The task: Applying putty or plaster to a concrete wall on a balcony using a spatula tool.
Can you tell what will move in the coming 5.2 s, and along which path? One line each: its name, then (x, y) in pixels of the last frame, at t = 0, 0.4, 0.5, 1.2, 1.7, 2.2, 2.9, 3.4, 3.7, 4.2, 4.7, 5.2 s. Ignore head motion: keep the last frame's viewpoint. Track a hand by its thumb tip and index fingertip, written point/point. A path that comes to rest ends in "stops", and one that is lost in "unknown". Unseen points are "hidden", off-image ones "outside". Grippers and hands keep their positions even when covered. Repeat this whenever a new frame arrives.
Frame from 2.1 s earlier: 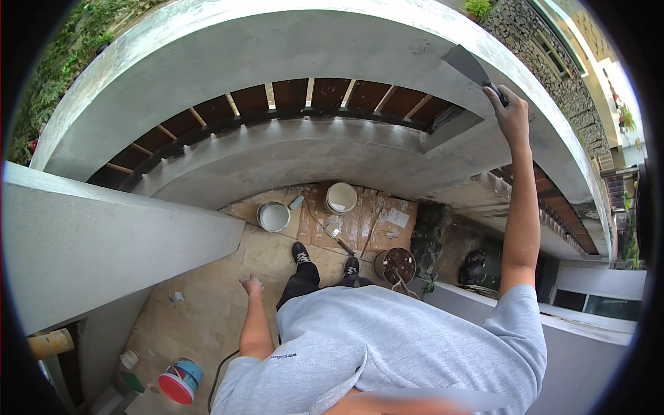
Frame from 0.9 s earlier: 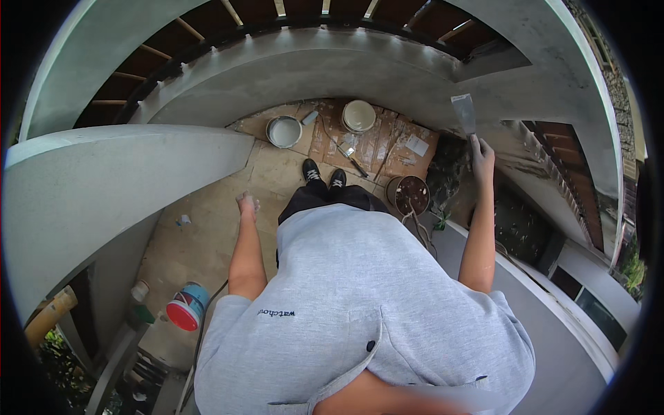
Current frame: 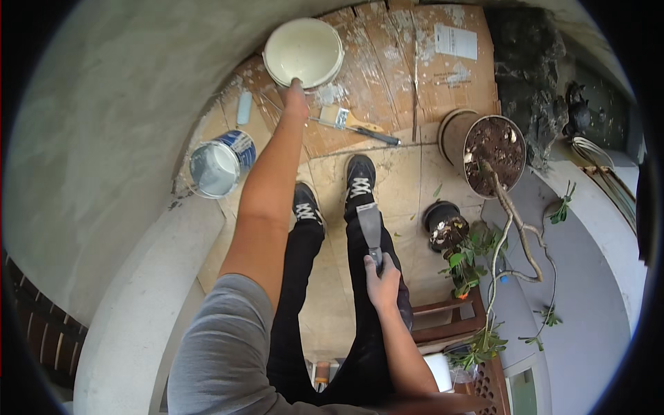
metal putty knife with dark handle: (373, 241) (360, 244) (345, 244) (337, 250) (334, 232) (289, 277) hidden hidden hidden hidden hidden hidden
small white plastic bucket: (303, 54) (281, 89) (246, 115) (238, 248) (228, 259) (222, 267) (228, 268) stops
left hand: (299, 77)/(297, 77) (300, 111)/(285, 104) (286, 129)/(272, 122) (263, 254)/(254, 246) (240, 268)/(236, 265) (233, 270)/(243, 270) (185, 289)/(204, 268) (248, 313)/(271, 293) (239, 322)/(261, 300) (229, 309)/(249, 291) (165, 326)/(176, 308) (167, 376)/(166, 364)
right hand: (366, 255)/(374, 266) (354, 259)/(363, 267) (348, 259)/(356, 268) (341, 264)/(352, 267) (342, 245)/(354, 247) (309, 312)/(325, 292) unknown

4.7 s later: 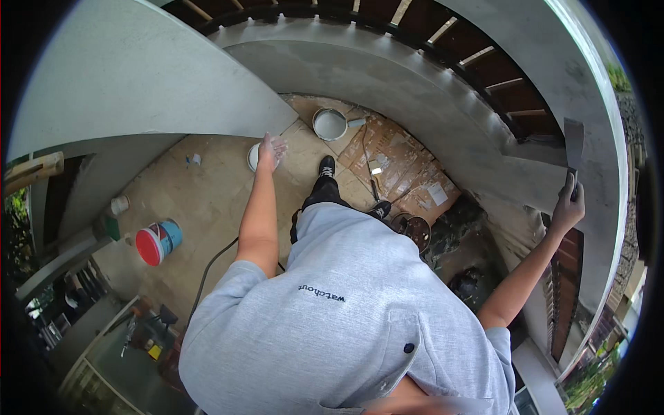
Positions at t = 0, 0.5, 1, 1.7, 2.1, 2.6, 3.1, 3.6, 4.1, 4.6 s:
metal putty knife with dark handle: (574, 159) (411, 132) (353, 60) (322, 77) (379, 96) (429, 122) (516, 144) (582, 141) (581, 124) (570, 84)
left hand: (266, 135)/(277, 139) (179, 148)/(188, 143) (152, 140)/(155, 138) (153, 141)/(153, 140) (149, 143)/(152, 141) (148, 144)/(156, 150) (266, 170)/(289, 167) (276, 183)/(296, 177) (285, 172)/(306, 168) (282, 169)/(304, 166)
right hand: (569, 173)/(564, 177) (411, 135)/(408, 146) (359, 70)/(358, 71) (327, 82)/(338, 96) (388, 105)/(388, 106) (436, 142)/(432, 131) (509, 164)/(515, 159) (581, 155)/(583, 152) (585, 141)/(584, 139) (579, 115)/(580, 113)

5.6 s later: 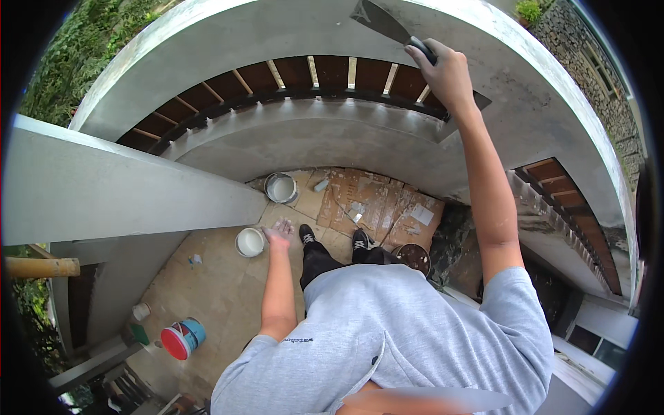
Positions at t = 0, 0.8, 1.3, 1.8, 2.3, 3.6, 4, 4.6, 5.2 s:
metal putty knife with dark handle: (397, 32) (409, 70) (416, 65) (414, 86) (415, 58) (431, 65) (452, 104) (459, 95) (456, 103)
left hand: (260, 224)/(282, 216) (391, 89)/(404, 95) (398, 76)/(407, 90) (397, 94)/(405, 108) (396, 73)/(408, 89) (418, 83)/(436, 95) (438, 114)/(444, 125) (447, 103)/(450, 115) (441, 113)/(444, 126)
right hand: (412, 47)/(424, 51) (406, 76)/(404, 87) (412, 70)/(405, 80) (410, 90)/(404, 96) (411, 66)/(405, 78) (428, 75)/(429, 88) (448, 111)/(443, 122) (460, 98)/(453, 102) (454, 111)/(449, 120)

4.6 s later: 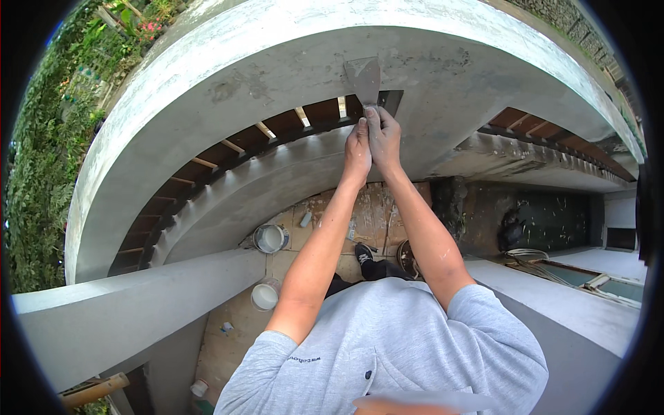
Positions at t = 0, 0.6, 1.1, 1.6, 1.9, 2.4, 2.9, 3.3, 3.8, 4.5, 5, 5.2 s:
metal putty knife with dark handle: (368, 98) (371, 107) (408, 162) (433, 158) (416, 175) (446, 212) (473, 183) (485, 207) (537, 210) (508, 206) (466, 279) (468, 278)
left hand: (358, 115)/(372, 120) (358, 128)/(372, 135) (396, 174)/(404, 181) (427, 170)/(435, 175) (417, 179)/(424, 186) (444, 224)/(448, 223) (433, 130)/(433, 130) (414, 102)/(419, 105) (412, 117)/(419, 113) (420, 131)/(442, 133) (504, 220)/(500, 239) (528, 281)/(516, 283)
right hand: (367, 104)/(365, 109) (370, 119)/(370, 129) (406, 172)/(398, 178) (432, 172)/(421, 175) (412, 191)/(406, 184) (428, 228)/(436, 220) (461, 202)/(465, 197) (478, 219)/(481, 215) (527, 217)/(531, 216) (503, 218)/(504, 213) (460, 287)/(460, 285) (460, 293)/(458, 292)

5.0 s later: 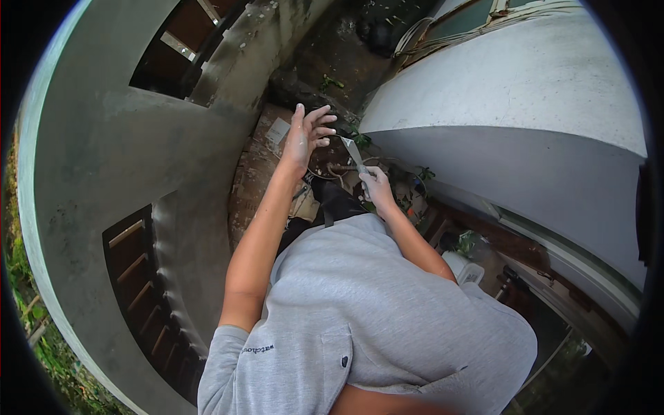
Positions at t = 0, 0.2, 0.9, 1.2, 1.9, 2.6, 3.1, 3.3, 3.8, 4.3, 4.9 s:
metal putty knife with dark handle: (358, 162) (360, 158) (365, 145) (366, 141) (284, 135) (143, 150) (115, 167) (113, 173) (96, 211) (104, 176) (89, 216)
left hand: (300, 104)/(330, 109) (411, 102)/(407, 108) (509, 114)/(495, 102) (517, 129)/(518, 112) (224, 281)/(230, 261) (251, 304)/(258, 286) (262, 303)/(268, 283) (263, 304)/(268, 283) (259, 299)/(265, 278) (268, 301)/(274, 281) (241, 300)/(246, 279)
right hand: (361, 175)/(361, 171) (369, 177)/(369, 175) (377, 103)/(375, 104) (372, 67)/(370, 69) (296, 146)/(297, 140) (154, 145)/(152, 129) (126, 160)/(124, 142) (122, 167)/(120, 146) (106, 209)/(99, 194) (115, 170)/(113, 149) (97, 206)/(92, 190)

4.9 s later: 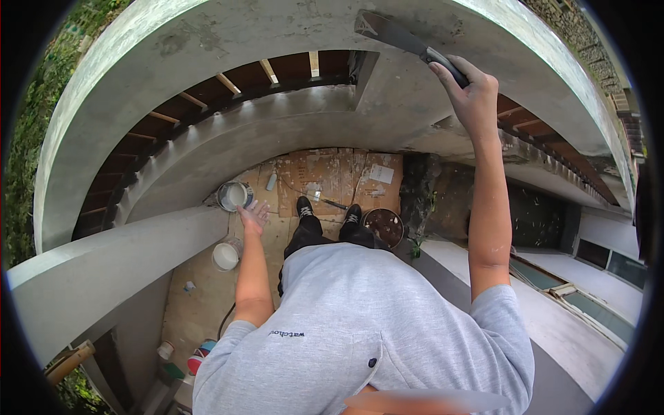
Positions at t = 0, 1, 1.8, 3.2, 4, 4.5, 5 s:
metal putty knife with dark handle: (417, 47) (301, 35) (234, 40) (407, 97) (535, 122) (512, 29) (483, 28)
left hand: (235, 201)/(257, 198) (228, 213)/(249, 210) (225, 197)/(246, 196) (396, 117)/(406, 122) (325, 154)/(333, 159) (266, 182)/(273, 186) (256, 218)/(266, 214)
right hand: (439, 67)/(446, 61) (315, 45)/(326, 34) (244, 49)/(260, 38) (389, 134)/(420, 105) (542, 169)/(551, 143) unknown

